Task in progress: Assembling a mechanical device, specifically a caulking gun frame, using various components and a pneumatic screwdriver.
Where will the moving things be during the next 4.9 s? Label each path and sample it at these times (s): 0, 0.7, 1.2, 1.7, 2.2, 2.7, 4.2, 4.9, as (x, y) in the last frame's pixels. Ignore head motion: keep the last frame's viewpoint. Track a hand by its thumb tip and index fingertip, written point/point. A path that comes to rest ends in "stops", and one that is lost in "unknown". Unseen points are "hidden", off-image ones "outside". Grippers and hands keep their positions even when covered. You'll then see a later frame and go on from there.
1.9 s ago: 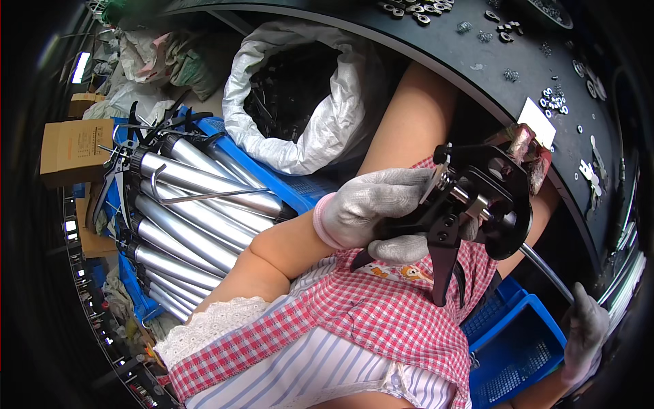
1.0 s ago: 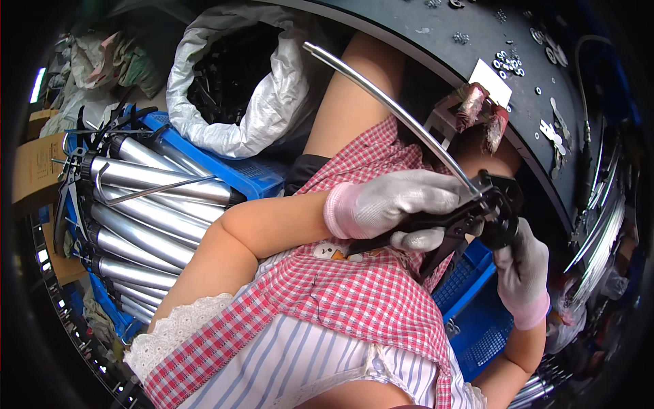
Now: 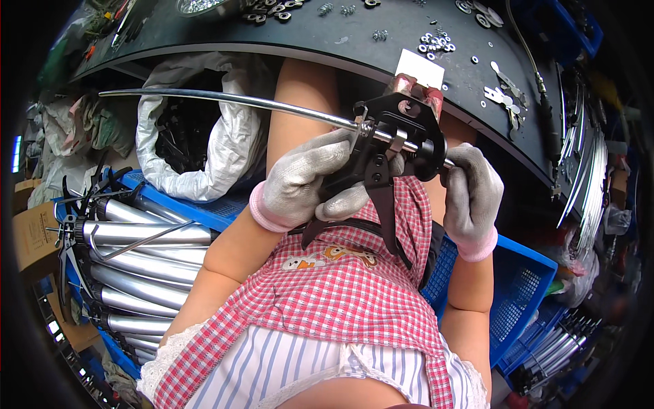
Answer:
black caulking gun frame: (380, 153) (544, 302) (394, 154) (338, 154) (380, 164) (389, 153) (407, 140) (381, 138)
long steel push rod: (286, 108) (459, 202) (386, 153) (325, 119) (383, 146) (392, 126) (413, 109) hidden
black ribbed barrel cap: hidden hidden hidden hidden hidden hidden (437, 221) (394, 192)
left hand: (340, 136)/(393, 139) (525, 276)/(551, 273) (387, 129)/(401, 135) (345, 127)/(356, 143) (399, 146)/(374, 116) (359, 110)/(358, 110) (404, 96)/(419, 73) (361, 103)/(390, 90)
right hand: (447, 169)/(442, 160) (524, 265)/(537, 255) (423, 114)/(432, 114) (445, 191)/(442, 186) (359, 157)/(356, 149) (387, 158)/(388, 150) (453, 226)/(413, 214) (378, 185)/(376, 166)

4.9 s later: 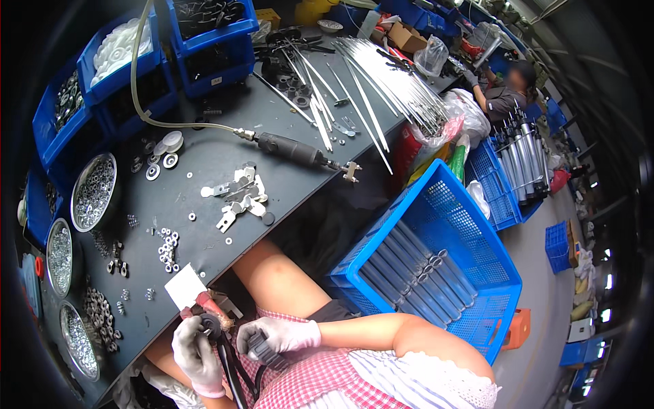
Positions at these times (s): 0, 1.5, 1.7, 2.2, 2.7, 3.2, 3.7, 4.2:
black caulking gun frame: (222, 350) (231, 367) (235, 369) (248, 361) (253, 357) (250, 348) (243, 346) (244, 347)
black ribbed barrel cap: (267, 353) (203, 138) (204, 132) (232, 280) (248, 310) (246, 305) (253, 287) (263, 287)
flat black ring gasket: hidden hidden hidden (191, 286) (206, 289) (203, 285) (217, 279) (235, 282)
left hand: (194, 339)/(190, 320) (226, 334)/(215, 324) (231, 329)/(214, 321) (221, 319)/(212, 310) (229, 312)/(217, 310) (227, 310)/(216, 306) (221, 319)/(213, 309) (219, 319)/(210, 313)
right hand: (255, 364)/(242, 356) (202, 143)/(202, 121) (205, 134)/(208, 120) (211, 299)/(196, 281) (222, 318)/(210, 292) (219, 307)/(212, 285) (228, 276)/(200, 281) (245, 274)/(216, 273)

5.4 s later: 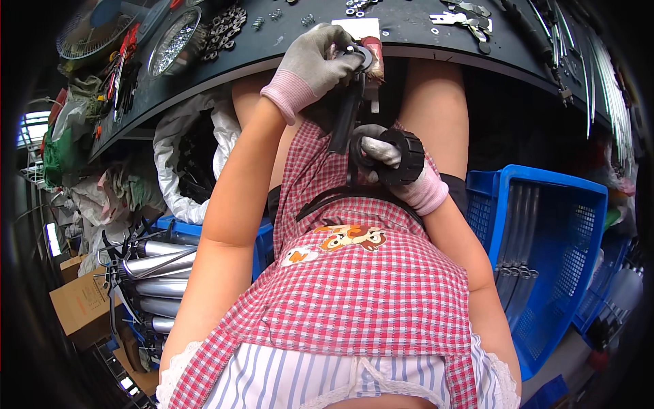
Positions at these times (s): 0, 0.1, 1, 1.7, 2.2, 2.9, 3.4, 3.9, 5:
black caulking gun frame: (350, 97) (353, 92) (361, 120) (355, 131) (357, 123) (355, 130) (354, 130) (355, 130) (370, 123)
long steel push rod: hidden hidden (365, 72) (361, 75) (362, 76) (355, 79) (351, 79) (352, 79) (366, 65)
black ribbed barrel cap: (403, 156) (408, 158) (428, 46) (364, 69) (364, 73) (356, 78) (350, 78) (351, 78) (369, 61)
flat black ring gasket: (357, 150) (361, 149) (403, 39) hidden hidden hidden hidden hidden hidden
left hand: (356, 60)/(348, 50) (359, 60)/(350, 50) (381, 86)/(363, 57) (379, 91)/(347, 48) (384, 92)/(350, 49) (372, 97)/(343, 57) (374, 93)/(335, 61) (375, 94)/(335, 62) (388, 78)/(350, 37)
right hand: (363, 154)/(350, 141) (366, 151)/(353, 142) (377, 44)/(393, 20) (389, 55)/(382, 39) outside (421, 100)/(410, 114) (553, 27)/(547, 27) (541, 16)/(547, 12) (394, 28)/(367, 6)

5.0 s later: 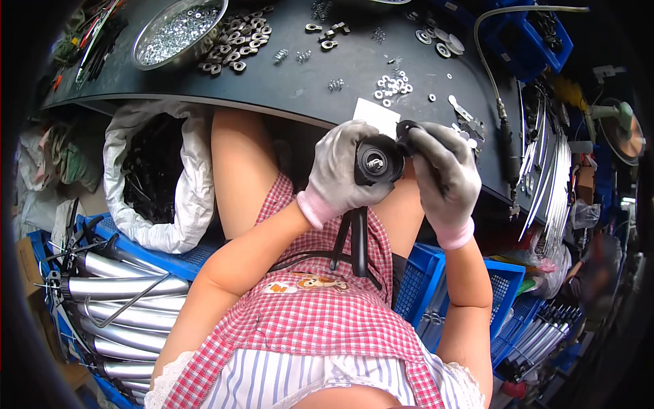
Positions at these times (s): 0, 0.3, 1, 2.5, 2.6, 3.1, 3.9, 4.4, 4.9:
dark four-hole locking disc: (407, 136) (379, 155) (376, 160) (374, 165) (373, 162) (380, 159) (380, 164) (380, 164) (375, 157)
left hand: (386, 180)/(374, 133) (385, 181)/(373, 132) (388, 190)/(374, 134) (387, 197)/(374, 135) (388, 195)/(372, 136) (319, 161)/(308, 140) (346, 184)/(347, 184) stops
right hand: (422, 154)/(418, 132) (401, 173)/(385, 148) (403, 193)/(382, 174) (391, 193)/(384, 175) (392, 190)/(385, 175) (375, 201)/(377, 177) (338, 194)/(338, 201) stops

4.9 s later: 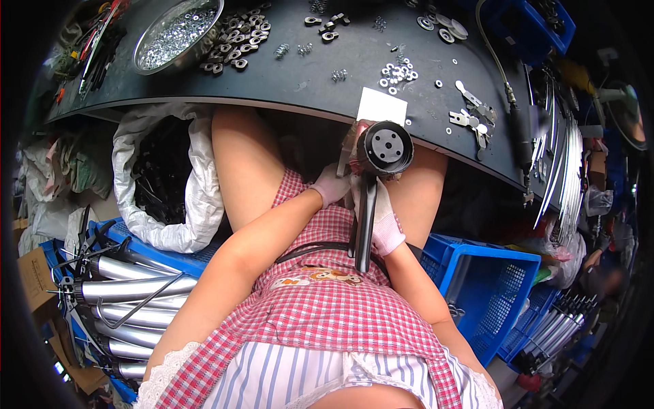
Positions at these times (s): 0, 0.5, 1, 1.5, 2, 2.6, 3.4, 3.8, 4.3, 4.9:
black caulking gun frame: (367, 199) (381, 197) (366, 198) (345, 198) (347, 196) (350, 197) (339, 218) (365, 222) (369, 224) (373, 222)
long steel push rod: (388, 145) (389, 147) (323, 143) (303, 142) hidden hidden hidden hidden hidden hidden
black ribbed barrel cap: (385, 147) (387, 147) (363, 149) (355, 146) (355, 144) (357, 145) (350, 155) (388, 156) (393, 157) (396, 154)
dark four-hole locking disc: (387, 145) (388, 148) (361, 149) (353, 146) (353, 144) (355, 145) (350, 156) (386, 157) (388, 156) (391, 154)
black pneumatic screwdriver: (521, 138) (521, 138) (521, 138) (521, 138) (509, 134) (510, 139) (525, 153) (538, 169) (499, 199) (500, 169)
left hand: (356, 174)/(358, 172) (350, 168)/(355, 170) (325, 165)/(331, 169) (293, 178)/(298, 174) (343, 176)/(315, 93) (368, 169)/(340, 102) (367, 175)/(350, 119) (396, 180)/(389, 122) (403, 183)/(391, 124) (406, 178)/(392, 123)
right hand: (349, 183)/(349, 193) (408, 193)/(417, 166) (347, 196)/(345, 170) (350, 209)/(358, 174) (496, 117)/(512, 117) (497, 124)/(512, 130) (531, 140)/(522, 144) (581, 166)/(567, 123) (537, 208)/(558, 162) (523, 171)/(530, 104)

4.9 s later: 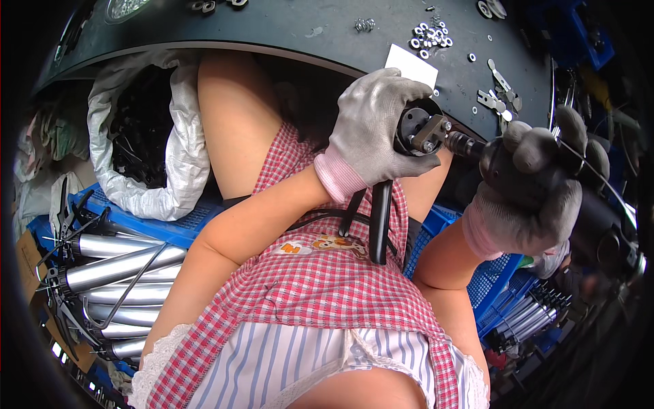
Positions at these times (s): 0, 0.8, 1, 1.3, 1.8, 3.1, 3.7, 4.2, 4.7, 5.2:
black caulking gun frame: (381, 199) (385, 191) (382, 191) (380, 191) (361, 177) (330, 152) (341, 146) (371, 154) (382, 153) (392, 154)
long steel push rod: hidden hidden hidden hidden hidden (307, 80) (322, 81) (378, 96) (402, 96) (403, 90)
black ribbed barrel cap: (419, 128) (420, 123) (420, 123) (418, 121) (388, 118) (355, 96) (358, 94) (394, 106) (406, 103) (410, 104)
dark four-hole locking disc: (414, 127) (415, 124) (414, 123) (413, 122) hidden (355, 97) (358, 94) (394, 106) (404, 103) (408, 105)
black pneumatic screwdriver: (542, 189) (556, 132) (550, 106) (561, 120) (529, 102) (543, 132) stops
left hand: (424, 155)/(423, 94) (429, 148)/(423, 92) (426, 149)/(422, 92) (423, 149)/(419, 89) (411, 148)/(395, 89) (333, 115)/(333, 109) (339, 129)/(344, 124) (350, 131)/(348, 125) (355, 125)/(350, 121) (359, 122)/(357, 119)
right hand: (570, 210)/(596, 147) (539, 105)/(533, 51) (525, 84)/(512, 28) (542, 101)/(535, 55) (490, 85)/(510, 47) (338, 161)/(343, 122) (340, 127)/(339, 131) (352, 131)/(344, 135) (357, 141)/(351, 141) (367, 140)/(363, 143)

